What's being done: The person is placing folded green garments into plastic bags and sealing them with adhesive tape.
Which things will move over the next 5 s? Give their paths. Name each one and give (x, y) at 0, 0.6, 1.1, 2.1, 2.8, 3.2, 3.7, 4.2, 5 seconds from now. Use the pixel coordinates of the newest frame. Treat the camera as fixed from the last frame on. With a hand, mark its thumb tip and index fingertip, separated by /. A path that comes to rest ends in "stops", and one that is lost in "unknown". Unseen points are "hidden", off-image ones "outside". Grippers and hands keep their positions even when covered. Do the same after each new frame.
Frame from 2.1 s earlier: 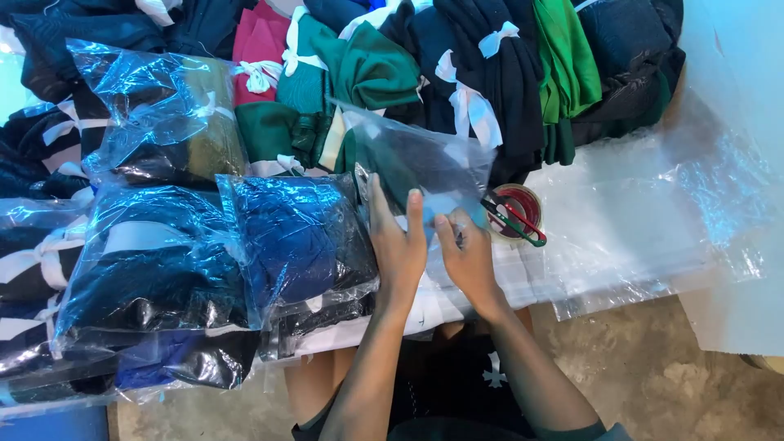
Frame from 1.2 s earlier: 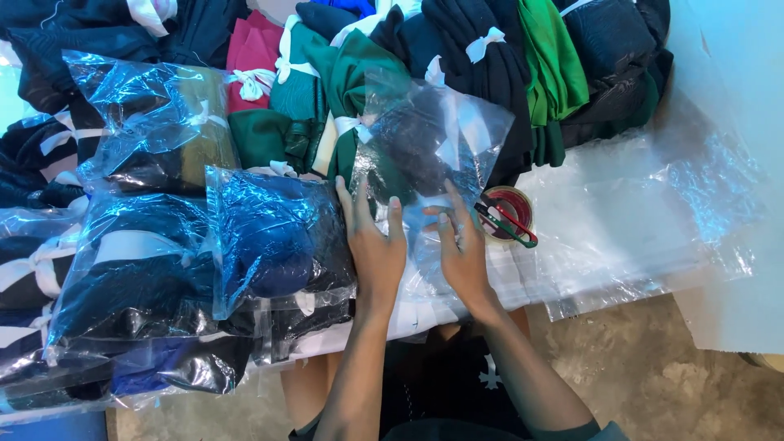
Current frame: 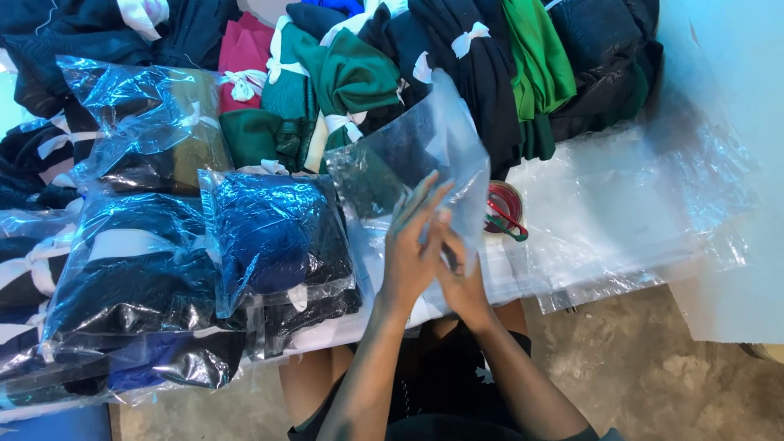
clear plastic bag: (410, 172) (425, 210) (393, 195) (418, 201) (418, 169) (419, 151) (394, 137) (390, 141) (372, 123)
left hand: (446, 212)/(455, 182) (420, 227)/(436, 209) (471, 192)/(432, 151) (392, 191)/(356, 180) (396, 204)/(360, 176) (388, 210)/(374, 168) (433, 237)/(440, 215) (430, 242)/(422, 217) (394, 197)/(387, 206)
right hand: (422, 250)/(423, 225) (477, 234)/(501, 220) (453, 241)/(452, 208) (468, 241)/(458, 215) (469, 235)/(472, 206) (459, 235)/(459, 208) (443, 229)/(436, 232) (435, 219)/(431, 240) (424, 209)/(427, 185)

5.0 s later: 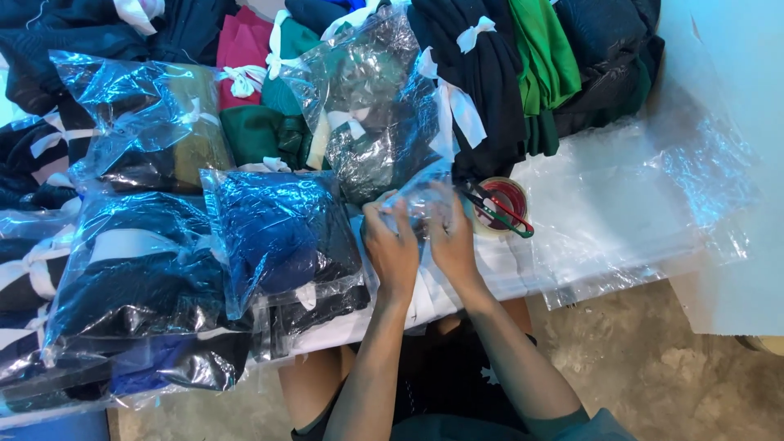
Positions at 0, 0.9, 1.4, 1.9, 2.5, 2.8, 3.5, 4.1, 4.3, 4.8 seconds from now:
clear plastic bag: (377, 120) (375, 113) (371, 112) (370, 109) (371, 110) (369, 114) (342, 131) (348, 114) (353, 111) (357, 111)
left hand: (401, 195)/(394, 204) (394, 197)/(389, 209) (399, 197)/(395, 193) (394, 193)/(388, 188) (395, 197)/(387, 194) (382, 219)/(396, 201) (375, 235)/(400, 188) (389, 223)/(386, 188) (400, 213)/(386, 185) (416, 212)/(392, 176)
right hand: (430, 206)/(433, 182) (415, 219)/(414, 204) (412, 221)/(415, 208) (409, 217)/(414, 204) (420, 212)/(419, 196) (405, 213)/(420, 221) (444, 212)/(437, 216) (419, 210)/(424, 181) (416, 206)/(417, 178) (430, 198)/(432, 168)

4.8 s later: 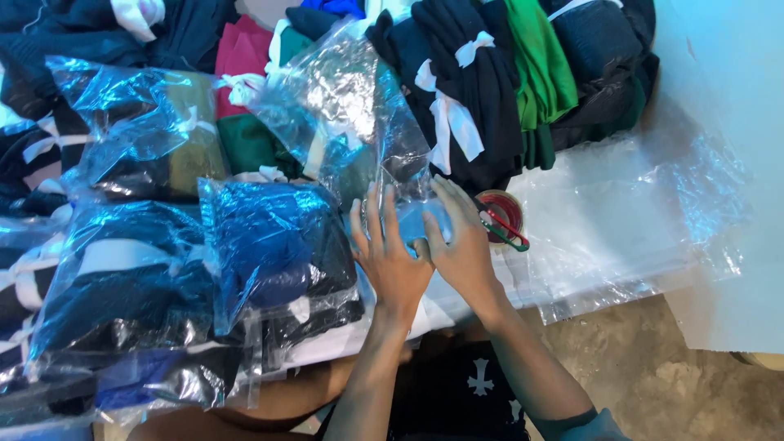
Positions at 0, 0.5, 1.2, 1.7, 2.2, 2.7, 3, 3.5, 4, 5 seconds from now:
clear plastic bag: (355, 123) (347, 120) (347, 120) (347, 120) (347, 120) (347, 120) (337, 119) (346, 124) stops
small black garment bundle with white tie: (472, 56) (472, 56) (474, 51) (466, 90) (408, 188) (419, 192) (431, 181) (442, 187) (429, 176) (384, 232)
left hand: (413, 224)/(389, 188) (477, 149)/(449, 105) (480, 74)/(467, 63) (463, 94)/(427, 68) (383, 231)/(394, 189) (408, 244)/(383, 203) (407, 242)/(385, 210) (392, 223)/(388, 230) (392, 229)/(381, 223) (394, 237)/(365, 205)
right hand: (426, 211)/(429, 181) (510, 128)/(510, 108) (494, 79)/(502, 50) (486, 83)/(482, 61) (395, 192)/(422, 143) (425, 199)/(441, 145) (433, 186)/(455, 127) (438, 195)/(471, 137) (420, 202)/(449, 166) (416, 246)/(394, 217)

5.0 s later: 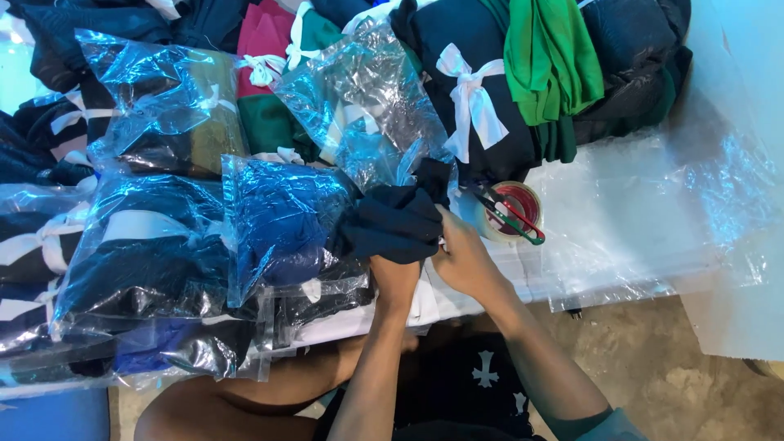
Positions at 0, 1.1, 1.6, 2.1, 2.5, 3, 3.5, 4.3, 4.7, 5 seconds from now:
clear plastic bag: (365, 113) (375, 110) (389, 104) (396, 115) (402, 132) (398, 135) (402, 143) (404, 184) (404, 180) (408, 179)
small black garment bundle with white tie: (398, 218) (456, 208) (437, 211) (422, 189) (417, 156) (415, 162) (417, 159) (410, 190) (408, 176) (407, 167)
left hand: (408, 224)/(381, 190) (420, 218)/(416, 199) (408, 219)/(389, 189) (394, 228)/(410, 201) (428, 241)/(433, 216) (418, 255)/(410, 195) (419, 229)/(423, 202) (427, 226)/(419, 200) (423, 223)/(423, 200) (422, 219)/(422, 200)
right hand: (430, 234)/(410, 203) (417, 211)/(430, 174) (425, 205)/(442, 172) (432, 180)/(446, 153) (427, 142)/(440, 125) (405, 187)/(422, 163) (408, 163)/(419, 164) (425, 244)/(422, 204) (420, 258)/(422, 205) (416, 223)/(423, 177)

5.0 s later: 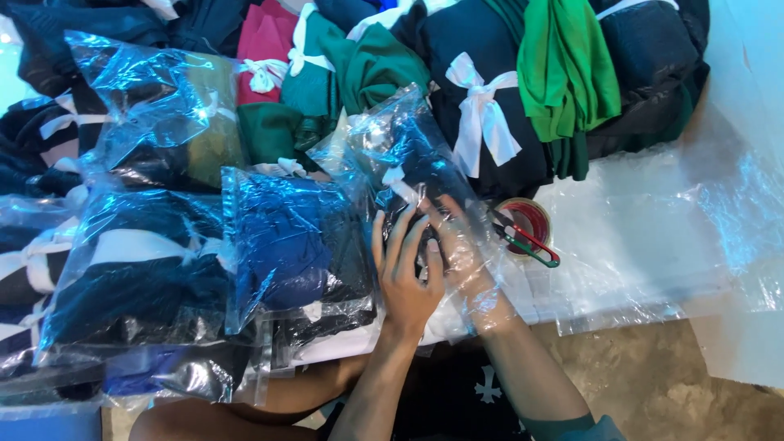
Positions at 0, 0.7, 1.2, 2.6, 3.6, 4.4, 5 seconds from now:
clear plastic bag: (414, 194) (426, 202) (432, 193) (430, 207) stops
left hand: (429, 239)/(429, 219) (411, 240)/(411, 215) (437, 240)/(443, 220) (420, 241)/(427, 223) (420, 239)/(433, 221) (421, 239)/(438, 223) (422, 239)/(444, 228)
right hand: (422, 238)/(429, 190) (395, 205)/(405, 192) (421, 207)/(422, 183) (457, 186)/(438, 176) (454, 202)/(450, 175) (463, 184)/(440, 176) (456, 168)/(432, 166)

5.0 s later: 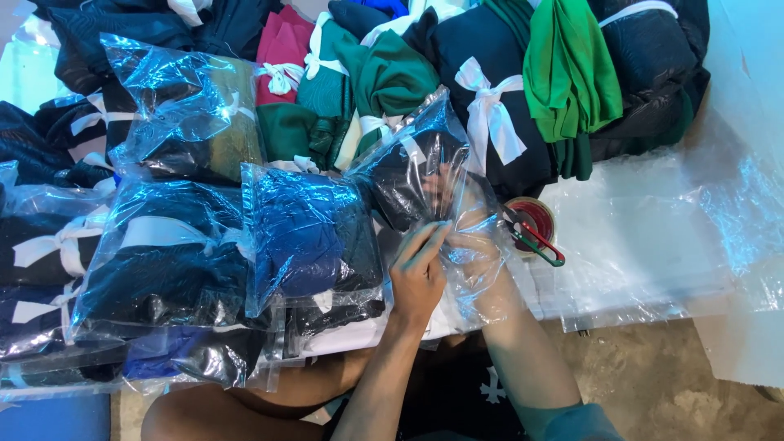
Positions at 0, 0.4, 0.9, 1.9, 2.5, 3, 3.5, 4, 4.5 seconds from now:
clear plastic bag: (435, 202) (431, 200) (428, 195) (427, 184) (425, 184) (424, 183) (420, 184) (413, 191) (413, 195)
small black garment bundle with white tie: (414, 172) (411, 167) (413, 168) (417, 172) (418, 174) (418, 173) (417, 175) (409, 188) (407, 195)
left hand: (431, 233)/(452, 222) (426, 229)/(445, 211) (428, 242)/(447, 212) (451, 230)/(449, 217) (437, 252)/(431, 217) (438, 257)/(442, 227) (438, 232)/(418, 201) (434, 232)/(417, 214) (441, 231)/(413, 209)
right hand: (462, 170)/(439, 169) (446, 194)/(423, 187) (441, 318)/(479, 289) (457, 213)/(449, 183) (435, 207)/(425, 167) (452, 223)/(438, 197) (449, 238)/(437, 201) (395, 193)/(413, 162) (384, 182)/(398, 155)

